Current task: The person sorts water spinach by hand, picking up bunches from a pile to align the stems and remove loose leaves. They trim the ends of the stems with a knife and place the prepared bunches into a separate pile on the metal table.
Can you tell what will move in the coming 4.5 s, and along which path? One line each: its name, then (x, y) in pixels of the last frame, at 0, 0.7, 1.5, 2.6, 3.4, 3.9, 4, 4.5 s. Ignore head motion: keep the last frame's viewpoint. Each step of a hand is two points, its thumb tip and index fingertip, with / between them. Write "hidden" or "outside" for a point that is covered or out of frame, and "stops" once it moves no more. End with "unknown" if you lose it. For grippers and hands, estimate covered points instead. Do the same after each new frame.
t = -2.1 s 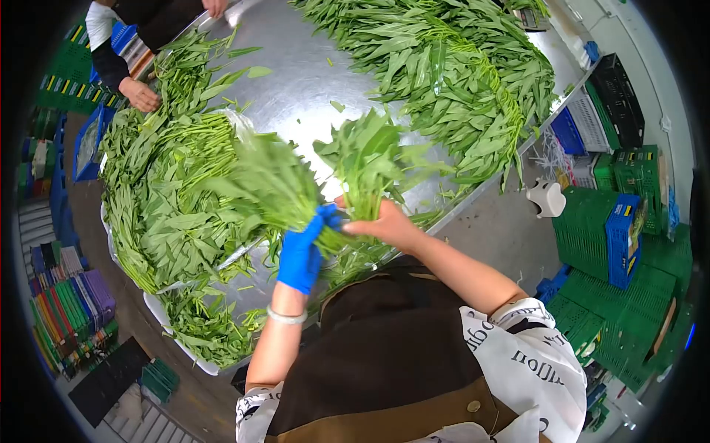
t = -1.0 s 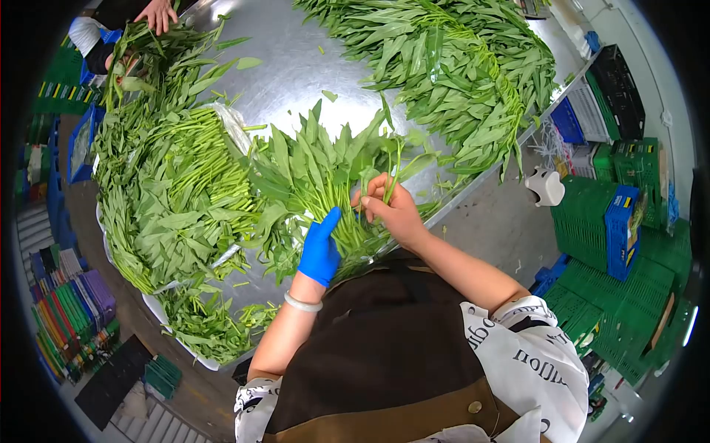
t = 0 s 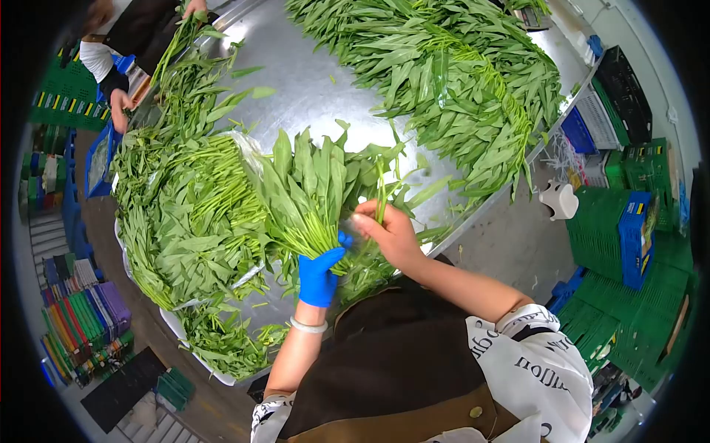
leafy water spinach bunch: (307, 202) (264, 207) (316, 210) (299, 189) (389, 181) (396, 189) (398, 188) (378, 211)
left hand: (340, 252)/(334, 231) (298, 238)/(286, 219) (347, 238)/(339, 222) (334, 238)/(324, 222) (340, 250)/(333, 237) (346, 225)/(339, 219) (336, 229)/(330, 222) (229, 250)/(247, 246)
right hand: (355, 221)/(353, 218) (386, 203)/(380, 202) (356, 241)/(350, 225) (356, 238)/(358, 208) (384, 236)/(362, 227) (385, 242)/(373, 239) (385, 241)/(379, 243) (384, 252)/(377, 238)

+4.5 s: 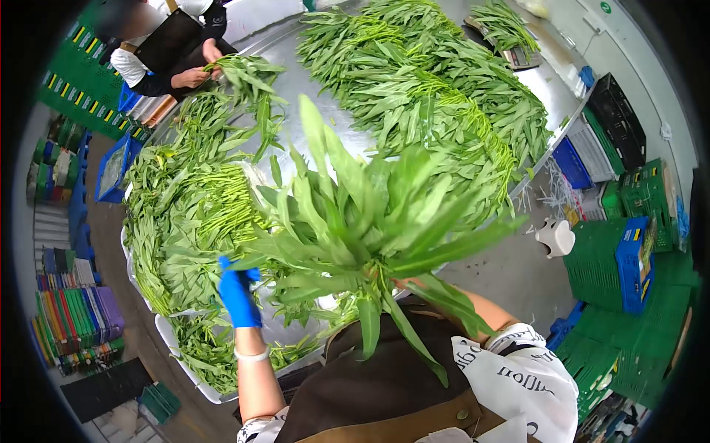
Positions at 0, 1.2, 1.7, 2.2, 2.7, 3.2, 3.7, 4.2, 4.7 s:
leafy water spinach bunch: (361, 238) (310, 251) (320, 237) (328, 229) (323, 217) (316, 240) (317, 241) stops
left hand: (229, 261)/(245, 260) (220, 237)/(253, 210) (220, 238)/(223, 228) (307, 257)/(309, 242) (357, 276)/(359, 261) (342, 266)/(345, 249) (352, 275)/(347, 246) (359, 275)/(356, 249) (348, 266)/(348, 239)
right hand: (365, 274)/(359, 262) (376, 248)/(355, 226) (371, 238)/(359, 210) (370, 237)/(362, 213) (359, 233)/(356, 200) (345, 262)/(340, 235) (337, 249)/(340, 244) (345, 248)/(345, 236) (348, 233)/(352, 220)

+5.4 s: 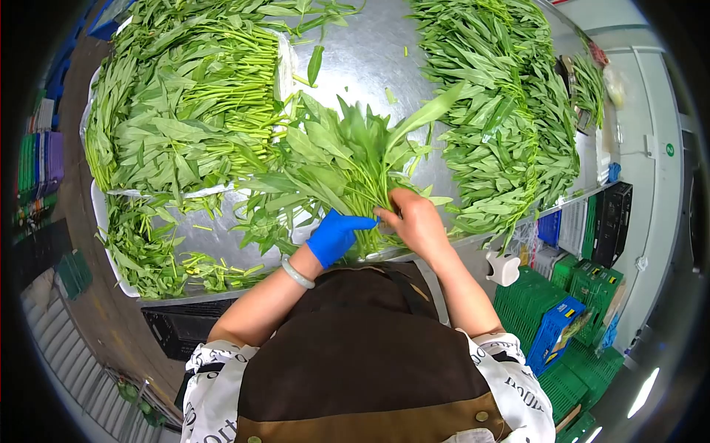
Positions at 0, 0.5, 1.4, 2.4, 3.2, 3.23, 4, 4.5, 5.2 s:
leafy water spinach bunch: (353, 172) (343, 171) (352, 173) (357, 144) (497, 91) (490, 99) stops
left hand: (371, 223)/(372, 195) (371, 224)/(372, 193) (371, 228)/(376, 203) (420, 231)/(422, 191) (358, 140)/(358, 107) (358, 135)/(357, 100) (275, 226)/(284, 218) (207, 229)/(205, 214) (206, 209)/(199, 187)
right hand: (384, 204)/(399, 201) (354, 208)/(353, 189) (378, 220)/(380, 208) (420, 184)/(431, 157) (531, 135)/(537, 110) (529, 139)/(536, 115) (440, 207)/(442, 198) (532, 101)/(532, 93) (569, 95)/(573, 91)

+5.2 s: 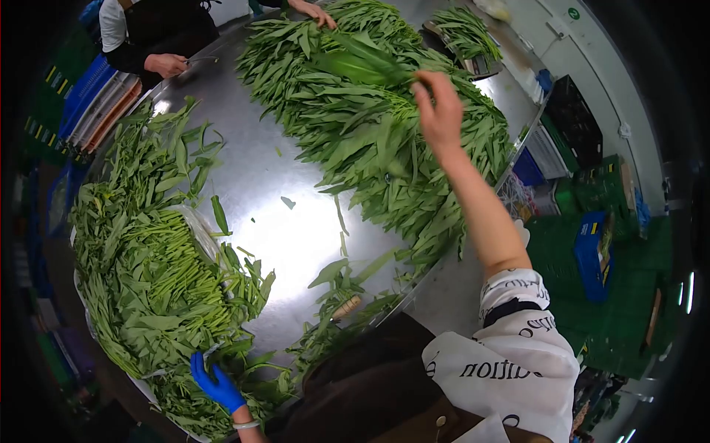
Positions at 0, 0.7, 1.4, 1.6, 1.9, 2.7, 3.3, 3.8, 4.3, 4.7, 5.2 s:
curved knife with wooden handle: (339, 312) (339, 312) (339, 312) (339, 312) (339, 312) (339, 312) (349, 307) (305, 319) (322, 320) hidden hidden
heap of loose leaves and stem scraps: (200, 408) (200, 408) (200, 408) (200, 408) (200, 408) (205, 413) (173, 409) hidden hidden hidden hidden
left hand: (213, 367)/(199, 355) (228, 365)/(218, 354) (224, 348)/(214, 336) (218, 345)/(206, 334) (237, 323)/(223, 309) (282, 346)/(276, 334) (182, 421)/(180, 416) (206, 349)/(193, 328) (203, 348)/(199, 335) (190, 359)/(180, 347) (193, 357)/(188, 338)
right hand: (411, 90)/(412, 81) (390, 109)/(392, 101) (379, 142)/(373, 133) (317, 333)/(299, 328) (382, 300)/(374, 293) (373, 301)/(362, 295) (368, 309)/(359, 301) (331, 326)/(332, 315) (348, 318)/(339, 304) (243, 334)/(228, 322) (206, 329)/(194, 318)

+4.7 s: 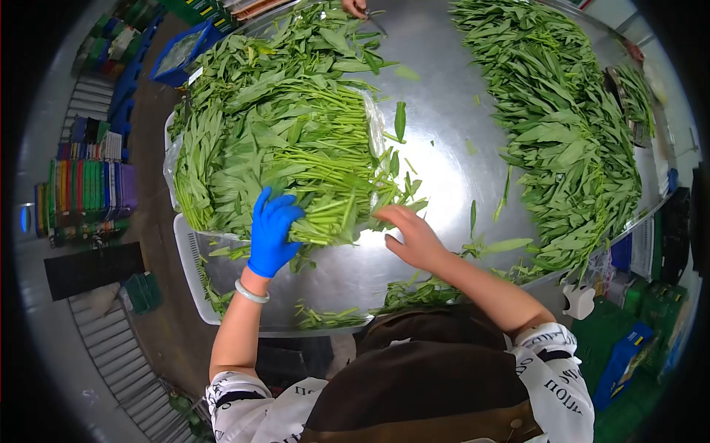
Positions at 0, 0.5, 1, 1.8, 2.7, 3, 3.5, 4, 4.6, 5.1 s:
thick water spinach bunch: (291, 221) (286, 224) (283, 239) (289, 240) (284, 244) (296, 282) (311, 292) (306, 288) (307, 285) (310, 284)
small water spinach bunch: hidden (327, 202) (296, 163) (329, 127) (382, 105) (385, 97) (423, 112) (414, 112) stops
broad-leaved water spinach bunch: hidden hidden hidden hidden hidden hidden (321, 160) (321, 160) (291, 156) (278, 157)
left hand: (299, 235)/(304, 215) (300, 235)/(317, 213) (307, 252)/(320, 239) (326, 250)/(329, 241) (323, 256)/(326, 243) (344, 292)/(344, 286) (360, 285)/(366, 278) (360, 284)/(368, 275) (361, 282)/(366, 276) (362, 284)/(370, 272)
right hand: (384, 238)/(376, 218) (345, 213)/(336, 196) (319, 163)/(325, 153) (343, 172)/(348, 155) (404, 138)/(401, 150) (408, 138)/(403, 140) (441, 165)/(447, 144) (331, 142)/(331, 112) (334, 174)/(317, 155) (327, 171)/(312, 160)

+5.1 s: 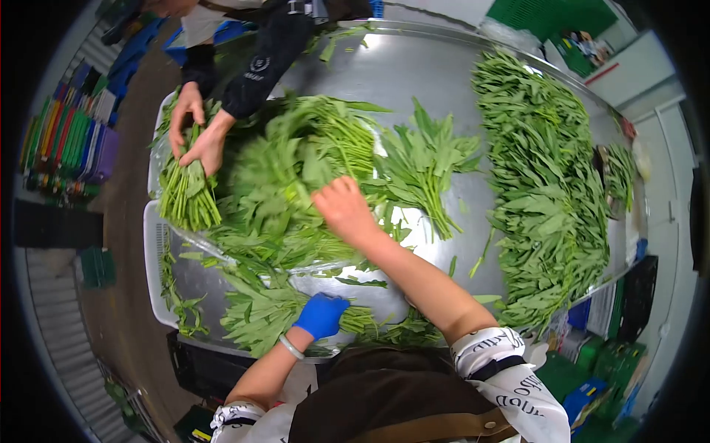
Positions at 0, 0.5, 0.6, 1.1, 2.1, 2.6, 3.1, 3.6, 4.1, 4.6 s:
curved knife with wooden handle: (424, 315) (424, 315) (424, 315) (424, 315) (432, 319) (448, 315) (394, 335) (396, 324) (460, 352) (460, 352)
thick water spinach bunch: (286, 310) (284, 311) (283, 312) (284, 311) (282, 319) (284, 351) (342, 358) (354, 365) (414, 337) (409, 357)
broad-leaved water spinach bunch: (283, 177) (437, 118) (439, 123) (429, 167) stops
left hand: (337, 317)/(347, 308) (337, 315)/(344, 309) (337, 315)/(344, 309) (337, 315)/(346, 307) (329, 320)/(335, 292) (292, 337)/(295, 292) (356, 335)/(369, 308) (379, 347)/(387, 325) (412, 320)/(402, 295) (395, 321)/(390, 301)
right hand: (332, 205)/(320, 191) (436, 174)/(451, 154) (447, 184)/(460, 166) (442, 215)/(471, 190) (443, 326)/(444, 315) (449, 327)/(452, 312) (417, 334)/(407, 323) (407, 328)/(413, 320) (480, 275)/(478, 248) (431, 396)/(423, 341)

